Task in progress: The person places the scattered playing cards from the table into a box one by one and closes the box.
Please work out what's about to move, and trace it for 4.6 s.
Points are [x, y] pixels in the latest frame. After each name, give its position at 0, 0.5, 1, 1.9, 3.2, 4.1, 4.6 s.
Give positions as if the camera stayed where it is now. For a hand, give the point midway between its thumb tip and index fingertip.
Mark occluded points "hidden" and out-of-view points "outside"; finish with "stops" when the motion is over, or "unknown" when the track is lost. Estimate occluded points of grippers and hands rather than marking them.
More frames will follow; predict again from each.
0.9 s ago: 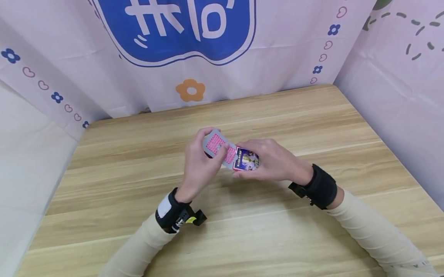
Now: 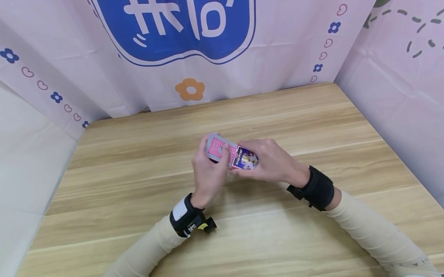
stack of red-backed playing cards: [223, 150] [231, 147] hidden hidden hidden hidden hidden
purple playing card box: [247, 159] [249, 153] [249, 153] [249, 152] [243, 153] [236, 150] [233, 151]
left hand: [218, 139] [225, 144] [228, 150] [227, 154] [227, 146] [238, 156] [238, 157]
right hand: [229, 160] [232, 154] [234, 152] [233, 151] [240, 139] [243, 134] [244, 134]

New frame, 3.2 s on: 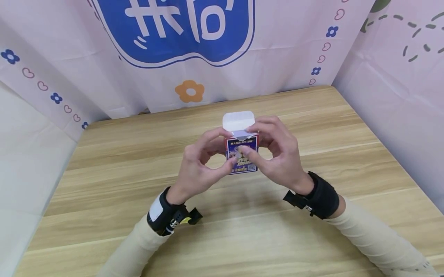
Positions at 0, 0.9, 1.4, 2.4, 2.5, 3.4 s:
purple playing card box: [242, 154] [235, 151] [232, 152] [232, 153] [230, 152] [245, 136]
left hand: [226, 147] [237, 157] [237, 158] [231, 157] [229, 156] [215, 138]

